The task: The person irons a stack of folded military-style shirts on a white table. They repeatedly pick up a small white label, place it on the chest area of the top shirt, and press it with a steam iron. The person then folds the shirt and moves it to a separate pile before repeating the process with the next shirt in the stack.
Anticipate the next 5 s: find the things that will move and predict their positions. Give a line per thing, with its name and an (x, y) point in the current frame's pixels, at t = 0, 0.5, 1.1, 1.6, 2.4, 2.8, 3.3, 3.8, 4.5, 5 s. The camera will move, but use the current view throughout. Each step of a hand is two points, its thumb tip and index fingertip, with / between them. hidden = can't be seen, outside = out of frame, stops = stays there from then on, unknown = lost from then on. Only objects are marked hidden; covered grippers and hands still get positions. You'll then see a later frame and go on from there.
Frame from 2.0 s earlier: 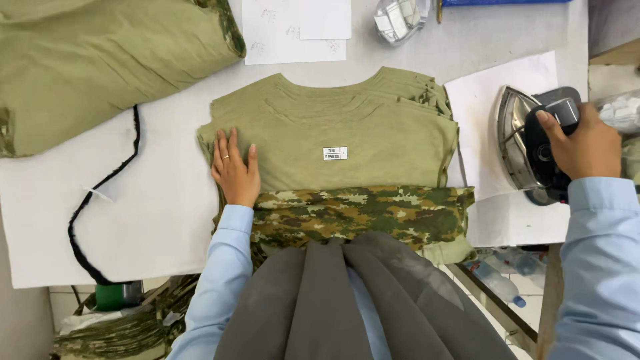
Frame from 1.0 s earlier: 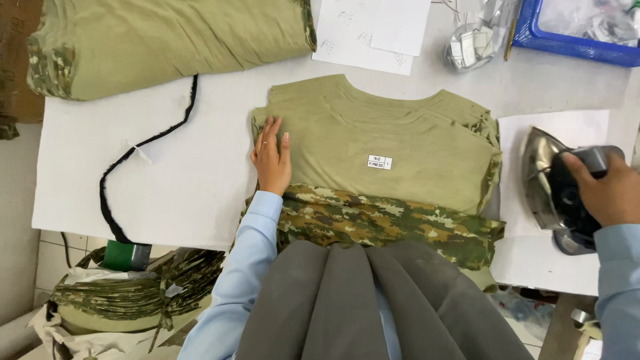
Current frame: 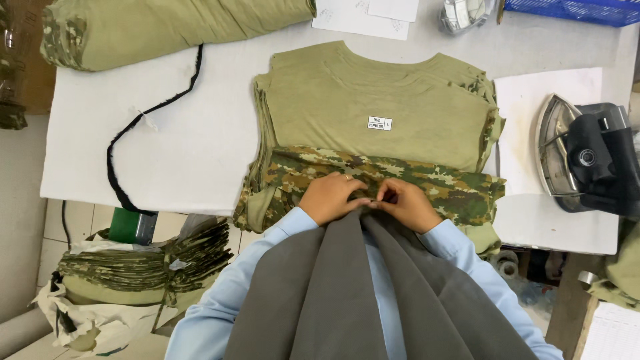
small white label: hidden hidden hidden hidden hidden (482, 3) (419, 71) (382, 128) stops
olive and camouflage shirt panel: (380, 182) (375, 181) (384, 127) stops
left hand: (367, 199)/(362, 189) (333, 170)/(335, 163) (330, 89)/(322, 87) (353, 113)/(358, 84) (352, 110)/(346, 78) (350, 112)/(345, 80) (351, 110)/(346, 81) (367, 121)/(340, 87) (373, 124)/(347, 81) (309, 103)/(296, 79)
right hand: (373, 207)/(379, 200) (378, 198)/(389, 180) (452, 111)/(464, 111) (437, 122)/(445, 108) (468, 7)/(495, 13) (477, 5)/outside (431, 71)/(437, 65) (397, 126)/(416, 116) (396, 124)/(414, 116) (580, 132)/(618, 137)

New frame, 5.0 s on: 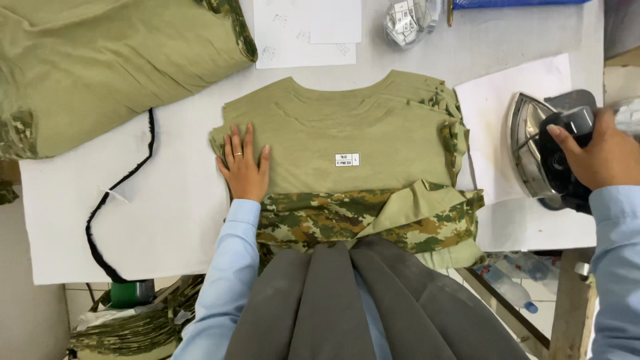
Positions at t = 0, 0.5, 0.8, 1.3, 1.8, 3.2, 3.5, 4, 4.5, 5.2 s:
steam iron: (556, 152) (358, 154) (381, 148) (554, 147) (558, 155) stops
small white label: hidden hidden hidden hidden hidden hidden (406, 11) (349, 172) (346, 158) (347, 158)
olive and camouflage shirt panel: (355, 215) (355, 215) (355, 215) (353, 212) (360, 208) (349, 154) stops
left hand: (268, 148)/(250, 126) (250, 145)/(231, 128) (256, 153)/(235, 136) (340, 227)/(334, 223) (332, 216)/(333, 206) (308, 153)/(297, 121) (306, 150)/(294, 119) (338, 173)/(333, 173) (333, 159)/(305, 131) (336, 161)/(304, 130)
right hand: (554, 128)/(594, 128) (328, 175)/(342, 145) (356, 161)/(370, 133) (549, 122)/(606, 100) (391, 214)/(403, 199) (406, 35)/(412, 41) (404, 17)/(416, 30) (349, 174)/(349, 161) (358, 160)/(379, 148) (358, 161)/(381, 152)

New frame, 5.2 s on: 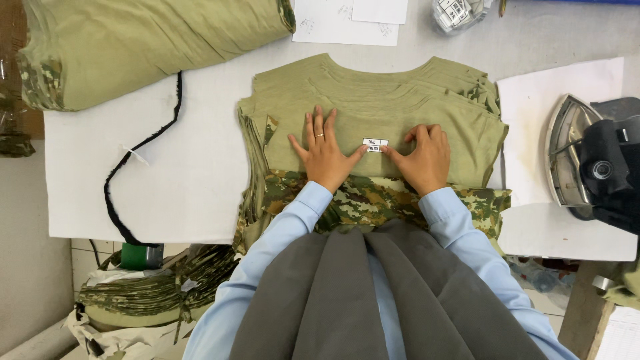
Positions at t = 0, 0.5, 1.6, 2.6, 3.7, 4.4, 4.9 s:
steam iron: (597, 163) (593, 162) (574, 149) (598, 162) stops
small white label: hidden hidden hidden hidden hidden (448, 14) (435, 48)
olive and camouflage shirt panel: (375, 203) (375, 203) (375, 203) (374, 200) (374, 140) stops
left hand: (364, 148)/(334, 113) (287, 123)/(262, 101) (268, 128)/(255, 108) (359, 211)/(361, 205) (305, 104)/(294, 90) (334, 132)/(323, 101) (342, 133)/(332, 106)
right hand: (385, 151)/(410, 143) (622, 130)/(634, 149) (571, 112)/(606, 122) (379, 221)/(385, 212) (449, 108)/(465, 101) (449, 12)/outside (438, 44)/(447, 29)

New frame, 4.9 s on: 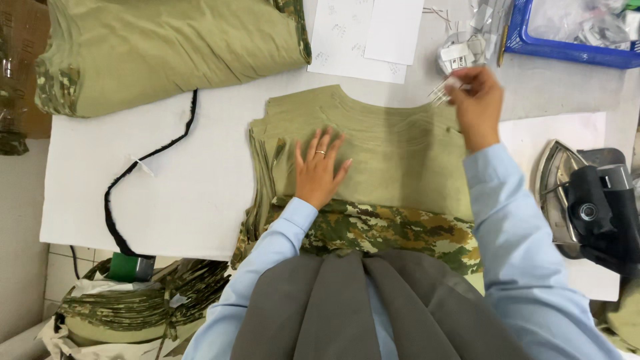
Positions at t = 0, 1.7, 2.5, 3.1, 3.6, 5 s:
steam iron: (587, 206) (585, 201) (368, 169) (588, 202) (593, 209) (593, 209)
small white label: (443, 90) (378, 173) (378, 173) (378, 173) (378, 173) hidden
olive and camouflage shirt panel: (382, 228) (382, 228) (382, 228) (382, 228) (383, 228) (379, 171)
left hand: (352, 161)/(343, 134) (316, 151)/(301, 127) (281, 147)/(274, 127) (281, 148)/(273, 129) (376, 238)/(376, 224) (345, 171)/(347, 143)
right hand: (447, 87)/(456, 75) (590, 181)/(625, 180) (338, 189)/(349, 160) (592, 169)/(634, 167) (392, 224)/(395, 227) (411, 189)/(425, 157)

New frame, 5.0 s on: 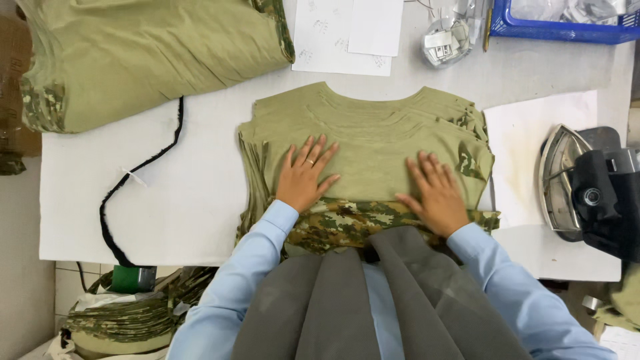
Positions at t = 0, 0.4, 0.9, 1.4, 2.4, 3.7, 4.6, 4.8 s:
steam iron: (590, 190) (590, 190) (590, 190) (590, 190) (590, 190) (580, 188) (459, 164) (571, 178)
small white label: hidden (435, 38) (398, 142) (378, 184) (374, 168) stops
left hand: (336, 168)/(336, 139) (329, 157)/(320, 126) (329, 156)/(321, 127) (343, 170)/(323, 142) (359, 172)/(329, 130) (289, 147)/(266, 127) (270, 146)/(249, 132) (272, 147)/(251, 133)
right hand: (404, 181)/(416, 148) (437, 51)/(444, 35) (415, 133)/(408, 131) (386, 189)/(408, 171) (386, 169)/(404, 159) (591, 160)/(620, 158) (449, 152)/(475, 141) (570, 142)/(597, 148)

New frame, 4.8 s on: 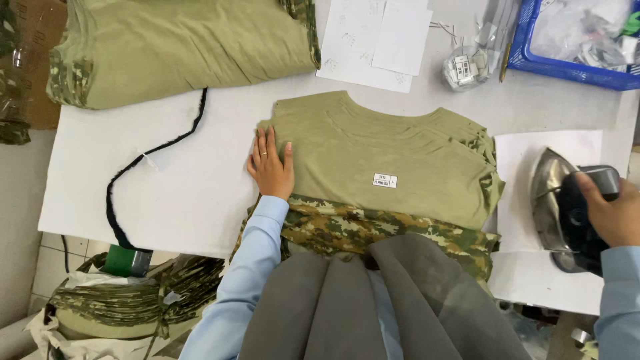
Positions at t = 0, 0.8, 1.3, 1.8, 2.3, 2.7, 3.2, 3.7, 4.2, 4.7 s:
steam iron: (574, 207) (589, 217) stops
small white label: hidden hidden hidden hidden hidden hidden hidden hidden (465, 64) (392, 181)
olive and camouflage shirt panel: (382, 224) (376, 222) (382, 230) (382, 236) (375, 231) (382, 228) (390, 178) (388, 170) stops
left hand: (290, 144)/(271, 129) (361, 233)/(362, 224) (313, 229)/(321, 223) (319, 226)/(318, 224) (325, 214)/(324, 211) (323, 218)/(312, 205) (325, 141)/(313, 135) (354, 176)/(357, 147) (351, 169)/(353, 140) (387, 190)/(383, 185)
right hand: (577, 173)/(601, 181) (378, 237)/(383, 236) (447, 270)/(440, 254) (415, 273)/(405, 255) (357, 244)/(368, 223) (452, 241)/(448, 224) (467, 163)/(477, 160) (458, 133)/(466, 131) (463, 67)/(470, 60) (389, 179)/(392, 168)

